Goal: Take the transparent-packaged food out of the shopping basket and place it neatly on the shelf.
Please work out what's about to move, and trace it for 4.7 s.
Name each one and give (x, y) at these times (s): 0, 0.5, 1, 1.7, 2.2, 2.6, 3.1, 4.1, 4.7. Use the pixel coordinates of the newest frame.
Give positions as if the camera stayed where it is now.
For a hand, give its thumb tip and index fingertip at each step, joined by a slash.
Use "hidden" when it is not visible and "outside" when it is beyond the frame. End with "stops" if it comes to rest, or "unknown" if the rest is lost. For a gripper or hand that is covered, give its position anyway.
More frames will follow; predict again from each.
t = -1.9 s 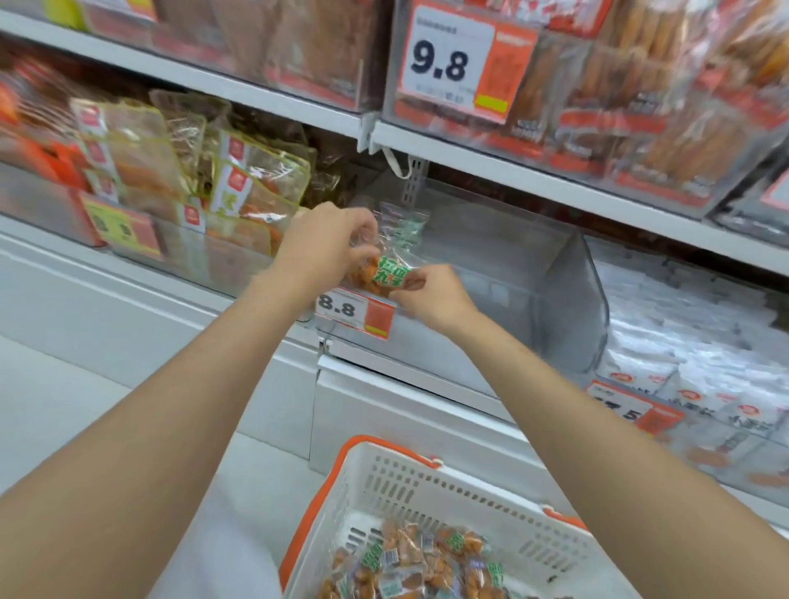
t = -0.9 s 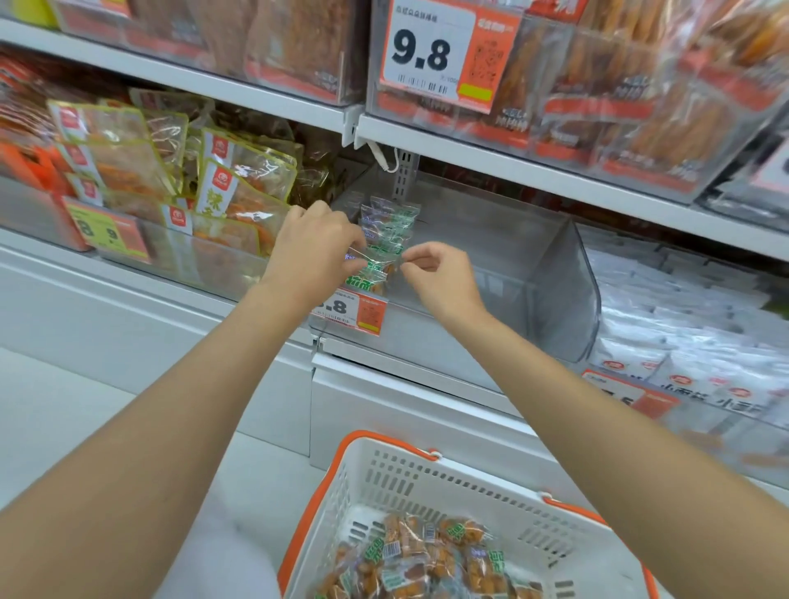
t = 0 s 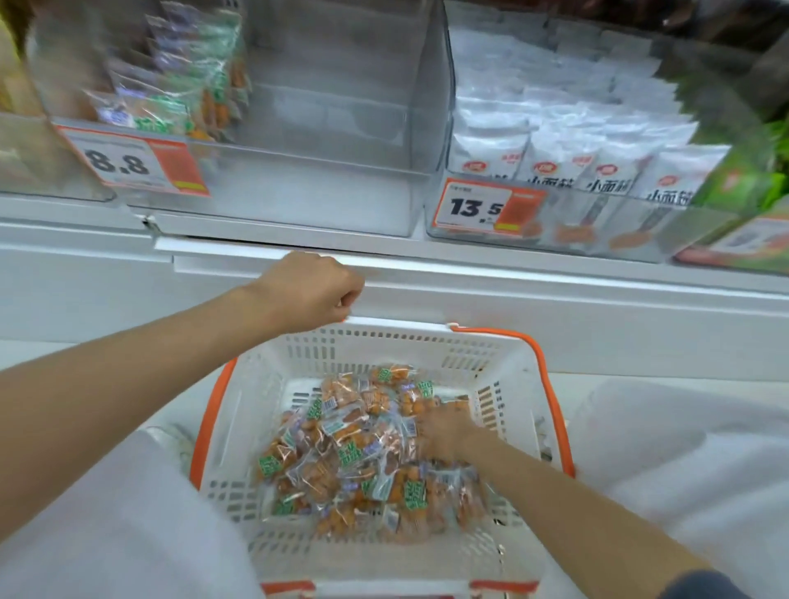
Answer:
clear snack packet with green lettering: hidden (404, 449) (373, 351) (345, 293) (322, 284) (162, 30) (163, 123) (153, 128) (165, 132)
left hand: (350, 299)/(341, 302) (345, 326)/(341, 328) (349, 343)/(353, 290) (322, 302)/(321, 287) (316, 270)/(320, 247) outside (147, 92)/(153, 87) (116, 79)/(136, 81) (122, 64)/(149, 75)
right hand: (425, 445)/(418, 415) (398, 468)/(405, 438) (381, 359)/(364, 328) (356, 328)/(360, 296) (332, 310)/(336, 289) (194, 83)/(182, 59) (212, 131)/(202, 117) (163, 64)/(207, 78) (198, 82)/(198, 80)

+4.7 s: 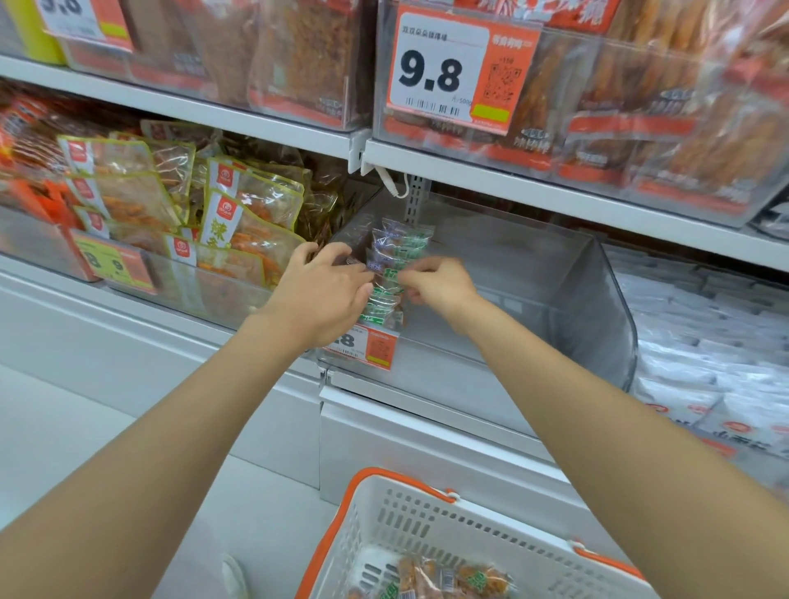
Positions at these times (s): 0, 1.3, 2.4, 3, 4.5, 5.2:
clear snack packet with green lettering: (374, 317) (377, 317) (353, 314) stops
clear snack packet with green lettering: hidden hidden outside outside (496, 436) (470, 265)
left hand: (369, 275)/(372, 275) (381, 281)/(376, 293) (457, 572)/(450, 582) (476, 573)/(473, 572) (496, 385)/(494, 417) (429, 268)/(408, 220)
right hand: (400, 280)/(400, 278) (403, 271)/(385, 300) outside outside (497, 458)/(507, 467) (466, 264)/(470, 279)

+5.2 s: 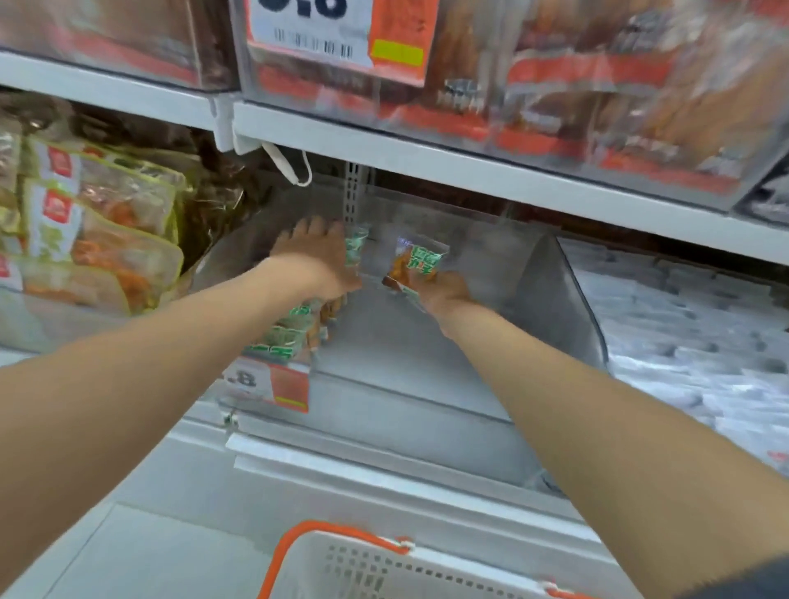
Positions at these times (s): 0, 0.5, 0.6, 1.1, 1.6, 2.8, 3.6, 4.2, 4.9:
clear snack packet with green lettering: (414, 267) (388, 260) stops
clear snack packet with green lettering: hidden hidden hidden hidden hidden outside outside outside (478, 382)
left hand: (365, 273)/(337, 217) (354, 262)/(335, 220) (353, 261)/(335, 219) (364, 290)/(358, 297) outside outside (497, 593)/(491, 550) (499, 567)/(486, 556) (456, 324)/(462, 336)
right hand: (410, 266)/(416, 284) (383, 276)/(396, 289) (384, 284)/(392, 291) (405, 305)/(407, 294) outside outside outside outside (468, 430)/(468, 415)

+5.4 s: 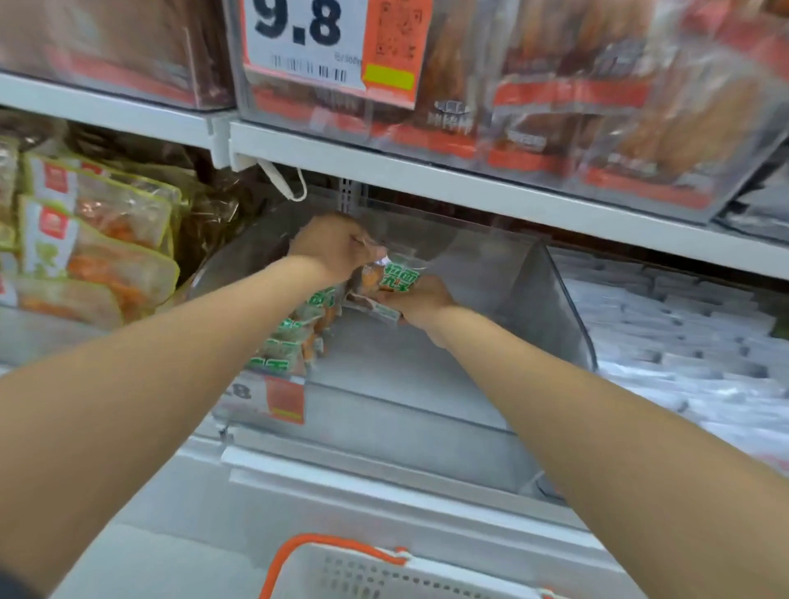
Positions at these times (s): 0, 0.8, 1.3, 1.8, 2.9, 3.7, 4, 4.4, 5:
clear snack packet with green lettering: hidden hidden hidden hidden outside outside (476, 586) (475, 491) (391, 286)
left hand: (387, 253)/(376, 259) (354, 245)/(350, 243) (427, 404)/(409, 420) outside outside (459, 573)/outside (480, 560)/(471, 570) (468, 485)/(457, 454) (387, 264)/(375, 250)
right hand: (368, 292)/(394, 302) (377, 300)/(420, 283) (454, 405)/(447, 389) outside outside outside outside (511, 537)/(499, 540) (380, 309)/(407, 294)

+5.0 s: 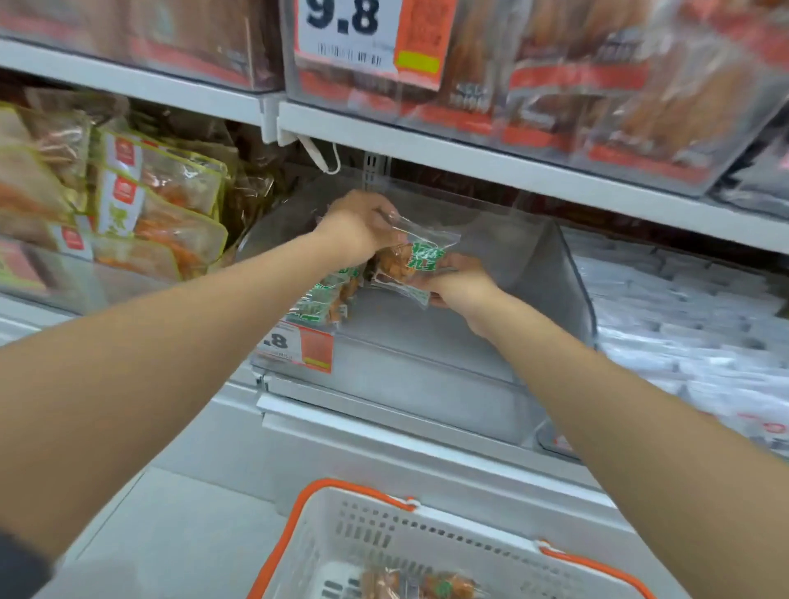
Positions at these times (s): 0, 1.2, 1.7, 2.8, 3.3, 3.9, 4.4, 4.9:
clear snack packet with green lettering: (411, 259) (393, 265) (395, 274) stops
clear snack packet with green lettering: hidden hidden hidden hidden outside (442, 594) (457, 586) (458, 584)
left hand: (409, 238)/(398, 225) (377, 239)/(379, 243) (453, 421)/(443, 422) outside outside outside/(453, 571) (458, 573)/(417, 477) outside/(438, 571)
right hand: (401, 278)/(425, 267) (410, 276)/(426, 286) (480, 409)/(483, 406) unknown

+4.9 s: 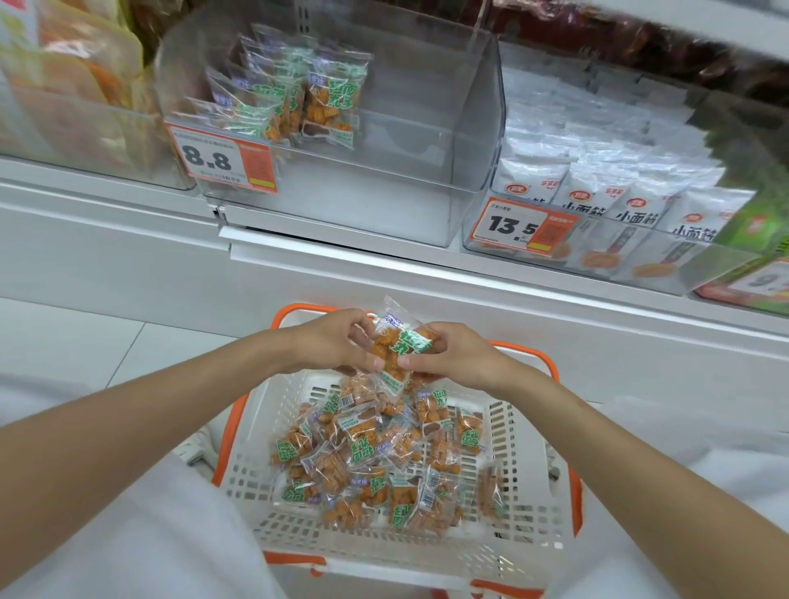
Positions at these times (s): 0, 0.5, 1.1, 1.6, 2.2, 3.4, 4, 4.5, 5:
clear snack packet with green lettering: (397, 346) (394, 311) (374, 90) (336, 121) (322, 118) stops
clear snack packet with green lettering: hidden hidden hidden hidden hidden (408, 387) (411, 349) (427, 289) (428, 239)
left hand: (388, 365)/(382, 339) (387, 261)/(375, 304) (362, 33)/(334, 89) (306, 69)/(314, 75) (292, 64)/(292, 57) (362, 396)/(356, 401) (408, 343)/(377, 366) (420, 262)/(426, 284) (413, 209)/(419, 232)
right hand: (396, 364)/(401, 349) (401, 293)/(414, 325) (366, 110)/(374, 97) (328, 128)/(347, 131) (341, 156)/(350, 159) (423, 410)/(425, 376) (428, 354)/(437, 371) (445, 310)/(438, 302) (423, 260)/(437, 259)

